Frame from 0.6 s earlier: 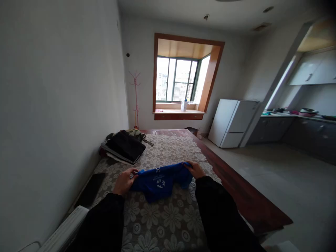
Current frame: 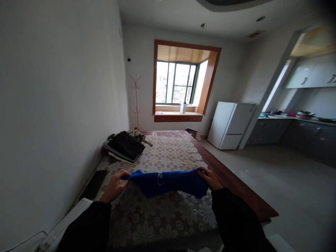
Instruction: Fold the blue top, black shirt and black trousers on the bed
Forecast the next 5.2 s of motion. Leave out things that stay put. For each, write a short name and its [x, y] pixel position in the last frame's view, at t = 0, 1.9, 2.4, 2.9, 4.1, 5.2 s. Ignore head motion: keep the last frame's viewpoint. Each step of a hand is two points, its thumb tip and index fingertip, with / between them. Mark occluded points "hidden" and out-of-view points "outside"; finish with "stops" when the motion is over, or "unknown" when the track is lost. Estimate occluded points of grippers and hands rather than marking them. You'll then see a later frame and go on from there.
blue sports top: [165, 182] [160, 196] [160, 199] [162, 217] [163, 204] [163, 206]

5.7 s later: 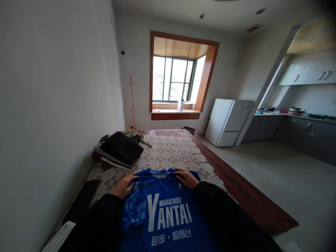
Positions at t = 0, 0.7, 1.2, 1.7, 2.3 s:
blue sports top: [168, 217] [165, 194] [168, 208] [167, 223] [166, 216]
left hand: [134, 183]/[139, 176] [142, 169]/[143, 169] [136, 182]/[140, 177] [129, 210]/[131, 195] [144, 194]/[137, 181]
right hand: [176, 176]/[173, 172] [176, 166]/[175, 166] [183, 169]/[181, 167] [192, 202]/[188, 186] [181, 187]/[184, 174]

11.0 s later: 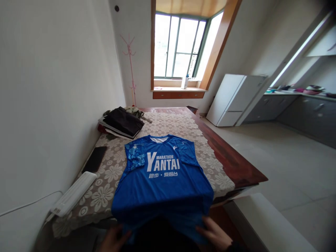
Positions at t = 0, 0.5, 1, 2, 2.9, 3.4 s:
blue sports top: [163, 181] [164, 181] [166, 179] [160, 161] [162, 165] [164, 174]
right hand: [196, 228]/[192, 223] [246, 197]/[242, 189] unknown

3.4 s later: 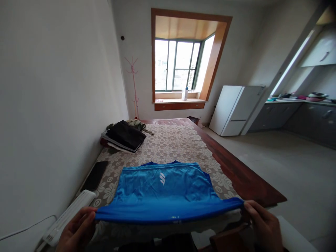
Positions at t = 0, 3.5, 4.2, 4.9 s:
blue sports top: [166, 195] [165, 169] [162, 176] [163, 171]
right hand: [243, 203]/[242, 212] [165, 167]/[163, 165] stops

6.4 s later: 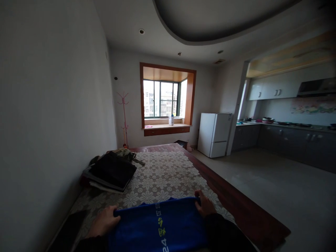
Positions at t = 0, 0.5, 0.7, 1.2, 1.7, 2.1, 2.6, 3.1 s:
left hand: [116, 218]/[118, 215] [113, 222]/[118, 217] [113, 221]/[118, 216] [115, 214]/[114, 215] [112, 212]/[118, 202] [113, 210]/[116, 199] [107, 234]/[102, 217] outside/[101, 245]
right hand: [197, 203]/[195, 196] [199, 207]/[194, 204] [198, 205]/[194, 203] [195, 198]/[195, 198] [197, 197]/[196, 193] [195, 196]/[197, 194] [219, 240]/[219, 234] [218, 236]/[218, 239]

